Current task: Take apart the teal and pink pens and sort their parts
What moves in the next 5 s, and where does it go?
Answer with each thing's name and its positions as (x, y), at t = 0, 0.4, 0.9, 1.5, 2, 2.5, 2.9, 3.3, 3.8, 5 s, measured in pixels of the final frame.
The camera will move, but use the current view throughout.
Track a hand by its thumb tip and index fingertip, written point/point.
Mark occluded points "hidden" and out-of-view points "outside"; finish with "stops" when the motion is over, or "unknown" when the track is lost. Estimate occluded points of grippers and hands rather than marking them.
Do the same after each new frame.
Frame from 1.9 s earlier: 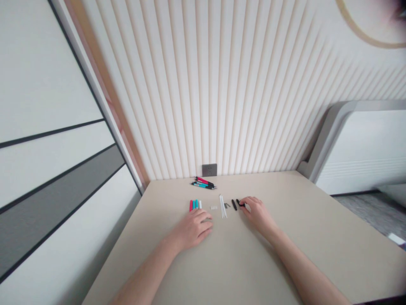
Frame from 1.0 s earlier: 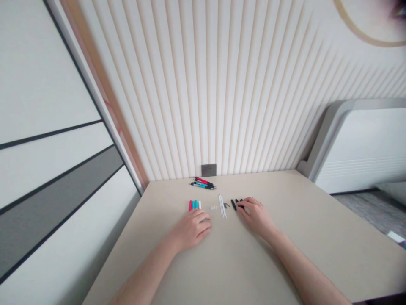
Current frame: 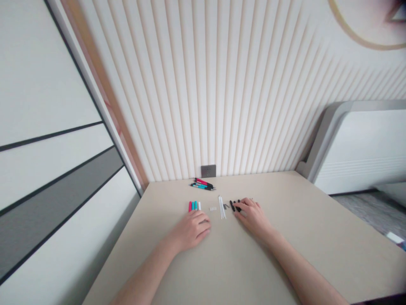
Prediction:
left hand: (209, 231)/(211, 231) (209, 231)/(211, 231) (208, 231)/(210, 231) (209, 231)/(210, 231) (209, 231)/(211, 231) (209, 231)/(210, 231) (209, 231)/(210, 231) (204, 223)/(210, 221) stops
right hand: (237, 212)/(233, 206) (237, 210)/(233, 208) (246, 209)/(242, 206) (244, 210)/(238, 205) (241, 211)/(238, 203) (236, 212)/(232, 207) (238, 210)/(233, 204) (238, 211)/(233, 205) (238, 211)/(234, 206) (242, 207)/(238, 204)

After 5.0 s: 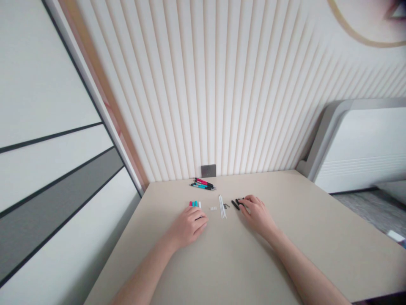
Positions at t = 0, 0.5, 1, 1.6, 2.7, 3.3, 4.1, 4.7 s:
pink pen barrel: (202, 181) (202, 181) (202, 181) (202, 181) (202, 181) (202, 181) (198, 189) (205, 209)
black pen grip section: hidden hidden hidden hidden hidden hidden (211, 191) (218, 211)
left hand: (205, 224)/(209, 224) (205, 224)/(209, 224) (206, 224)/(208, 224) (206, 224)/(208, 225) (204, 221)/(207, 222) (194, 211)/(199, 208) (184, 203)/(184, 191) (196, 211)/(194, 210)
right hand: (242, 206)/(239, 203) (243, 208)/(238, 208) (235, 209)/(234, 203) (237, 206)/(232, 200) (235, 205)/(233, 201) (218, 187)/(216, 187) (218, 191)/(215, 193) (225, 213)/(222, 212)

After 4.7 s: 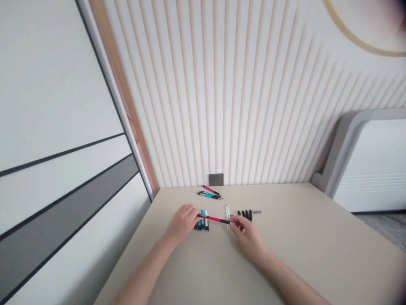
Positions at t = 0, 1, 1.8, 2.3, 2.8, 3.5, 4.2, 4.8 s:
metal pen tip: hidden hidden (235, 221) (235, 218) (235, 217) (233, 218) (246, 207) (265, 210)
right hand: (231, 224)/(228, 223) (236, 219)/(238, 232) (237, 221)/(234, 225) (238, 216)/(235, 227) (238, 217)/(234, 223) (236, 219)/(234, 220) (248, 208)/(245, 206) (269, 214)/(264, 210)

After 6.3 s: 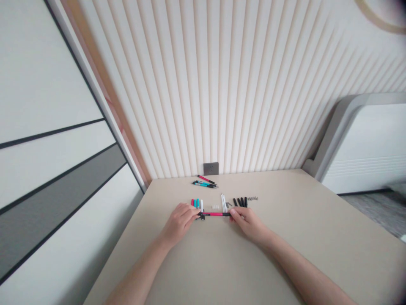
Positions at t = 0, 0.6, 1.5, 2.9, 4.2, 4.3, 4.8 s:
right hand: (231, 212)/(231, 224) (232, 211)/(232, 220) (229, 214)/(234, 227) (228, 216)/(226, 216) stops

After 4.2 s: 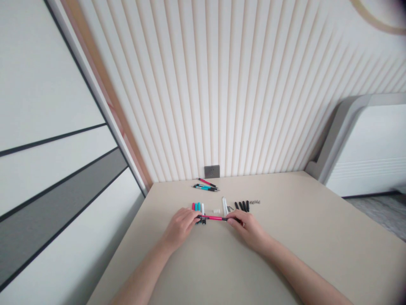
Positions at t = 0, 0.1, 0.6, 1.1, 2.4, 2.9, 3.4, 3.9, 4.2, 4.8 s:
pink pen barrel: (212, 218) (212, 218) (213, 220) (208, 213) (212, 219) (212, 231) (209, 228) (182, 203) (185, 206) (187, 208)
white ink refill: hidden hidden hidden (225, 213) (220, 227) stops
left hand: (198, 218)/(202, 216) (199, 220)/(203, 217) (202, 223)/(205, 220) (198, 216)/(201, 213) (201, 224)/(203, 224) (205, 228)/(207, 227) (201, 225)/(205, 225) (182, 207)/(185, 203) (182, 211)/(187, 207) (186, 217)/(189, 214)
right hand: (229, 220)/(225, 221) (229, 220)/(227, 220) (229, 220)/(227, 221) (232, 219)/(227, 217) (228, 228)/(222, 219) (223, 237)/(224, 240) (224, 237)/(222, 238) (226, 233)/(225, 236) (228, 227)/(223, 227) (231, 217)/(226, 219)

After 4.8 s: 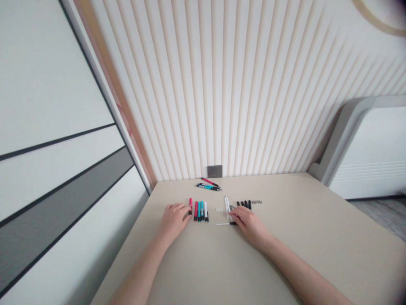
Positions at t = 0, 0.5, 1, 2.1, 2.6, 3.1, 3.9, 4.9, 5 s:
black pen grip section: (233, 224) (233, 224) (233, 224) (233, 224) (233, 224) (233, 224) (226, 225) (222, 228) (222, 228)
white ink refill: (223, 224) (223, 224) (223, 224) (223, 224) (223, 224) (223, 224) (214, 224) (213, 216) (212, 217)
left hand: (189, 214)/(192, 212) (189, 216)/(193, 216) (189, 218)/(193, 216) (191, 220)/(194, 218) (190, 220)/(194, 217) (191, 221)/(195, 219) (207, 225)/(211, 218) (208, 220)/(210, 223) (210, 219)/(212, 223)
right hand: (233, 216)/(228, 218) (232, 214)/(232, 216) (227, 209)/(224, 210) (224, 209)/(221, 209) (223, 210)/(222, 211) (232, 214)/(231, 215) (231, 226)/(229, 228) (227, 230)/(225, 230) (226, 226)/(224, 226)

